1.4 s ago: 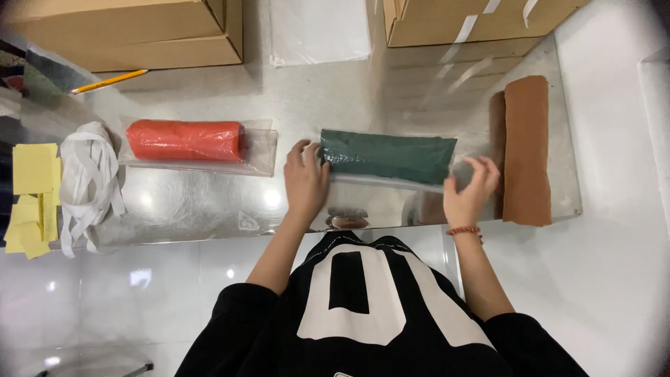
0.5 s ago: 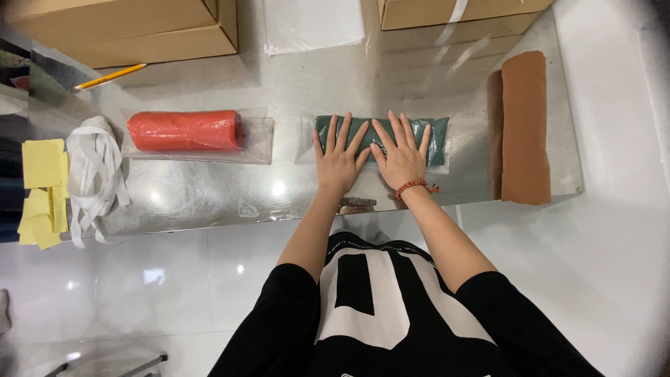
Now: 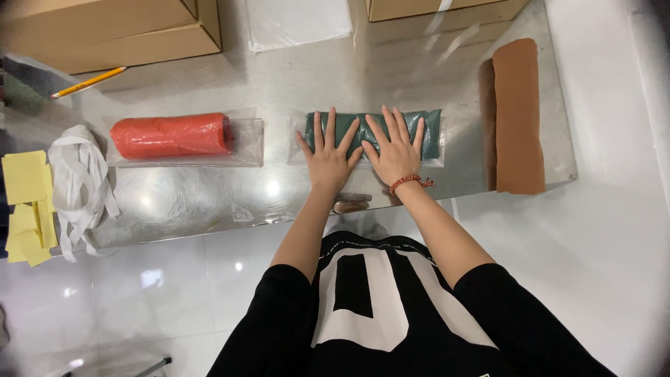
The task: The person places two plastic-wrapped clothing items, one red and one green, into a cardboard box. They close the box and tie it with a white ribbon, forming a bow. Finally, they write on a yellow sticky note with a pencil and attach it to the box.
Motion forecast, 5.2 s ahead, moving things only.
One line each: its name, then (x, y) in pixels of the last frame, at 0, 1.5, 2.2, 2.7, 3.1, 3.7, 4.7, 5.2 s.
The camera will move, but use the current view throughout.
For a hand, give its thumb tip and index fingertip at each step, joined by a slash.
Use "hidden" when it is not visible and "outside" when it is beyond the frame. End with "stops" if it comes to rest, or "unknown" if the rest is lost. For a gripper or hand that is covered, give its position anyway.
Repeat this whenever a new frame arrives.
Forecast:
green garment in clear plastic bag: (371, 135) (372, 115) (372, 114) (374, 117) (375, 130) (377, 142) (278, 178) (278, 178)
left hand: (362, 147)/(358, 119) (362, 145)/(358, 116) (363, 146)/(359, 115) (365, 150)/(357, 115) (360, 154)/(331, 111) (299, 145)/(292, 150) (165, 131)/(167, 123) (79, 118)/(94, 109)
right hand: (362, 140)/(366, 116) (360, 133)/(365, 108) (366, 131)/(368, 107) (394, 123)/(400, 103) (427, 128)/(444, 111) (433, 146)/(447, 137) (273, 68)/(274, 51) outside/(201, 28)

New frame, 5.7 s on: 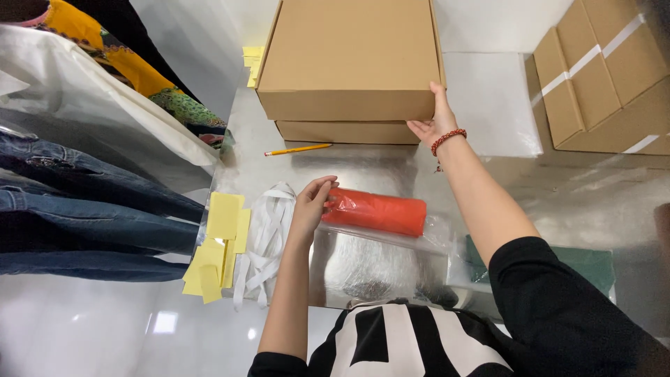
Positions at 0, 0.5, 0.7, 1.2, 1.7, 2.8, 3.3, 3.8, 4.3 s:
brown cardboard mailer box: (351, 52) (471, 138) (515, 168) (528, 183) (444, 157) (414, 142) (381, 99) stops
left hand: (328, 183)/(336, 178) (403, 200)/(403, 205) (432, 218)/(434, 231) (439, 218)/(430, 214) (361, 203)/(359, 196) (362, 57)/(355, 50) (302, 184)/(300, 180) (328, 196)/(300, 193) (335, 206)/(312, 210)
right hand: (432, 78)/(430, 109) (582, 215)/(552, 213) (617, 265)/(581, 256) (611, 269)/(583, 261) (588, 208)/(523, 198) (512, 193)/(504, 183) (468, 117)/(454, 130) (444, 222)/(453, 215) (427, 217)/(431, 210)

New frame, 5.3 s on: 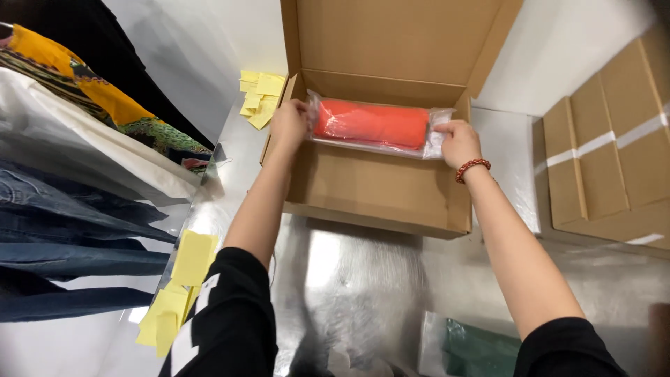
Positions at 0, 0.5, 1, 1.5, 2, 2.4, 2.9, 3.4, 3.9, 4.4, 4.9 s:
green garment in clear plastic bag: (482, 348) (482, 348) (506, 355) (526, 341) (433, 167) (378, 185) (378, 185) (378, 185) (378, 185) (378, 185) hidden
brown cardboard mailer box: (377, 157) (377, 157) (377, 157) (377, 157) (377, 157) (372, 151) (372, 151) (402, 179) (507, 283) (551, 357) outside
left hand: (308, 118)/(310, 114) (363, 192)/(373, 175) (422, 322)/(406, 297) (422, 312)/(421, 312) (326, 127)/(326, 125) (283, 146)/(270, 124) (284, 175)/(282, 178) (303, 205)/(309, 202) (392, 284)/(399, 254) (435, 334)/(433, 305) (408, 357)/(432, 336)
right hand: (449, 133)/(432, 128) (529, 239)/(537, 222) (576, 373)/outside (609, 363)/(614, 364) (525, 183)/(542, 162) (488, 129)/(487, 112) outside/(518, 22) (575, 39)/(575, 27) outside outside outside

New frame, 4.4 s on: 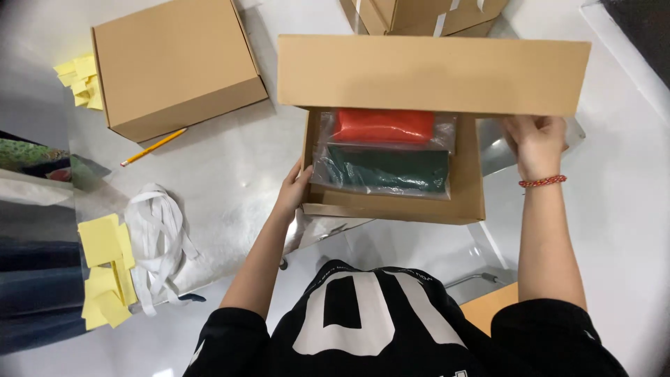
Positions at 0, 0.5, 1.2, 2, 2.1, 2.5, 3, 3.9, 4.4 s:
brown cardboard mailer box: (398, 136) (408, 157) (402, 161) (362, 147) (363, 141) (339, 87) (341, 82) (323, 153) (330, 148)
left hand: (311, 167)/(308, 154) (290, 187)/(317, 175) (334, 199)/(321, 191) (227, 208)/(253, 200) (199, 205)/(216, 234) (167, 155)/(194, 127) (158, 103)/(177, 75) (249, 202)/(244, 213) (239, 226)/(246, 229)
right hand: (510, 109)/(535, 129) (525, 219)/(559, 177) (477, 241)/(512, 188) (504, 141)/(475, 128) (502, 129)/(473, 105) (503, 60)/(473, 34) (496, 2)/(462, 14) (399, 137)/(396, 126) (335, 163)/(340, 139)

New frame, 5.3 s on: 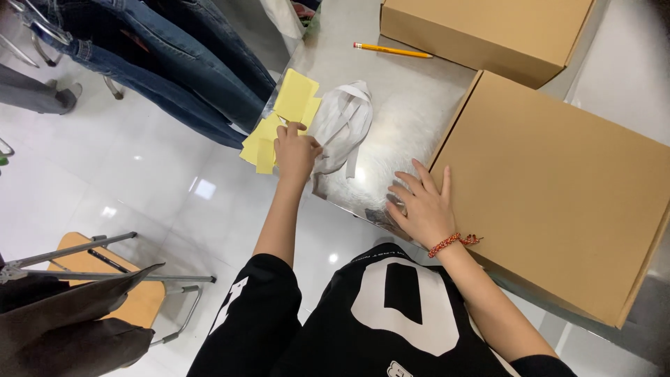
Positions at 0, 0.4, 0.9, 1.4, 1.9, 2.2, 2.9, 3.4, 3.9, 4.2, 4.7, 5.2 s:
white ribbon: (339, 126) (324, 122) (252, 253) outside outside (265, 375) outside outside outside outside outside outside
left hand: (319, 151)/(316, 147) (307, 101)/(304, 98) (178, 290)/(193, 272) outside outside outside outside/(291, 376) outside outside outside outside outside
right hand: (388, 203)/(392, 193) (387, 199)/(391, 188) (389, 199)/(387, 195) (320, 360)/(320, 350) (320, 304)/(320, 304) (316, 305)/(311, 294) outside outside outside outside outside outside

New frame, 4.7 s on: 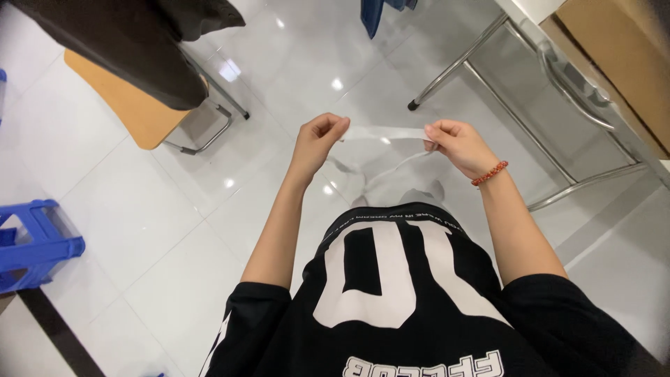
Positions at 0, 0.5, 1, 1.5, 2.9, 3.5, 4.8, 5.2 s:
brown cardboard mailer box: (623, 58) (623, 58) (623, 58) (623, 58) (639, 67) (644, 57) outside outside
white ribbon: (385, 133) (511, 124) (650, 135) outside outside outside outside outside
left hand: (348, 121)/(348, 126) (447, 102)/(432, 112) (574, 66)/(558, 69) outside outside outside outside outside
right hand: (427, 127)/(426, 138) (583, 130)/(586, 149) outside outside outside outside outside outside

